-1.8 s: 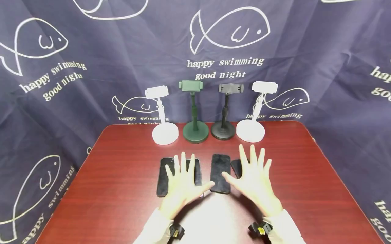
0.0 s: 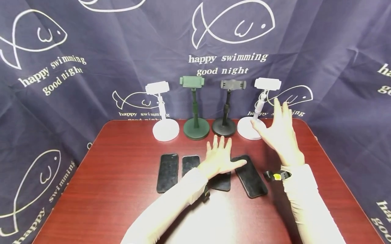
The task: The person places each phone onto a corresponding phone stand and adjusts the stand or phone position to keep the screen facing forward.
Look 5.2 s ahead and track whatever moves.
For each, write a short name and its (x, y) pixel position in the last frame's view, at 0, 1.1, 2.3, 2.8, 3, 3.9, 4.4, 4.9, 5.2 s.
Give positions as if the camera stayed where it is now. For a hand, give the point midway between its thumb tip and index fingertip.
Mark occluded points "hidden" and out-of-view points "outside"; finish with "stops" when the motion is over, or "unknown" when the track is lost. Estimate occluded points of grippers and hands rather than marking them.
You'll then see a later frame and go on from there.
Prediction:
left hand: (241, 150) (257, 143) (258, 142) (256, 142) (256, 142) (251, 144) stops
right hand: (269, 109) (279, 84) (280, 82) (280, 82) (280, 81) (281, 85) (281, 88) stops

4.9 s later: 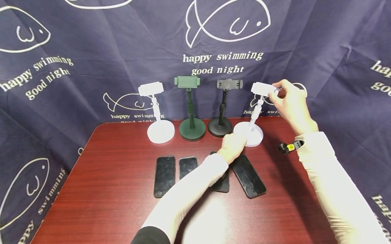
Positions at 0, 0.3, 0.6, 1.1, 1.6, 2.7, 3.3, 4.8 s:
white phone stand: (256, 113) (256, 113) (255, 113) (256, 114) (256, 116) (257, 119) stops
left hand: (245, 143) (246, 141) (245, 141) (247, 141) (246, 144) (244, 148) stops
right hand: (277, 88) (277, 88) (278, 88) (278, 89) (278, 91) (279, 94) stops

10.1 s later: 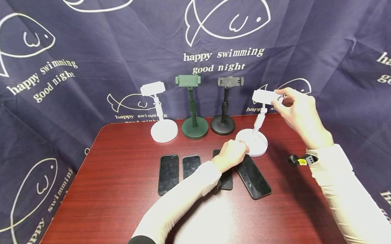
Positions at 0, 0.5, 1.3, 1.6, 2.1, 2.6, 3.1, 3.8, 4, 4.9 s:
left hand: (248, 153) (249, 154) (252, 165) (247, 169) (239, 170) (240, 164) (242, 164) (245, 166) (246, 167) (242, 172)
right hand: (280, 95) (279, 96) (281, 102) (282, 115) (284, 140) (284, 159) (277, 172) (268, 187) (267, 189) (265, 190)

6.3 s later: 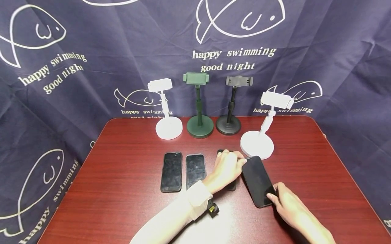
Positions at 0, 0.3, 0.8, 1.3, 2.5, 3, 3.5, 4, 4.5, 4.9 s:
large black smartphone: (258, 182) (255, 180) (246, 163) (239, 151) (222, 121) (222, 121) (223, 124) (223, 125) (227, 128) (232, 129)
left hand: (249, 161) (249, 158) (241, 139) (233, 122) (217, 125) (219, 132) (219, 135) (219, 136) (222, 138) (226, 138)
right hand: (275, 194) (269, 195) (256, 180) (249, 167) (231, 141) (231, 143) (231, 145) (232, 144) (234, 141) (237, 141)

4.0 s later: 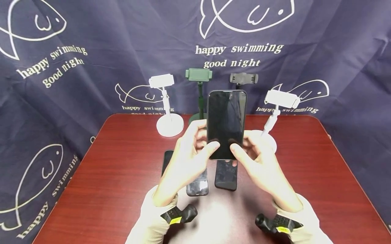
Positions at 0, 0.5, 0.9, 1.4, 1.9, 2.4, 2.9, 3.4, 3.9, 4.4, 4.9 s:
large black smartphone: (226, 125) (230, 128) (235, 129) (233, 131) (233, 133) (232, 133) (230, 132) (231, 133) (239, 137) (244, 140) (250, 143)
left hand: (221, 136) (224, 138) (229, 138) (225, 134) (223, 135) (223, 136) (221, 135) (222, 136) (229, 140) (234, 140) (241, 142)
right hand: (234, 145) (236, 142) (240, 141) (242, 143) (241, 145) (240, 144) (237, 146) (249, 137) (255, 134) (256, 140) (264, 144)

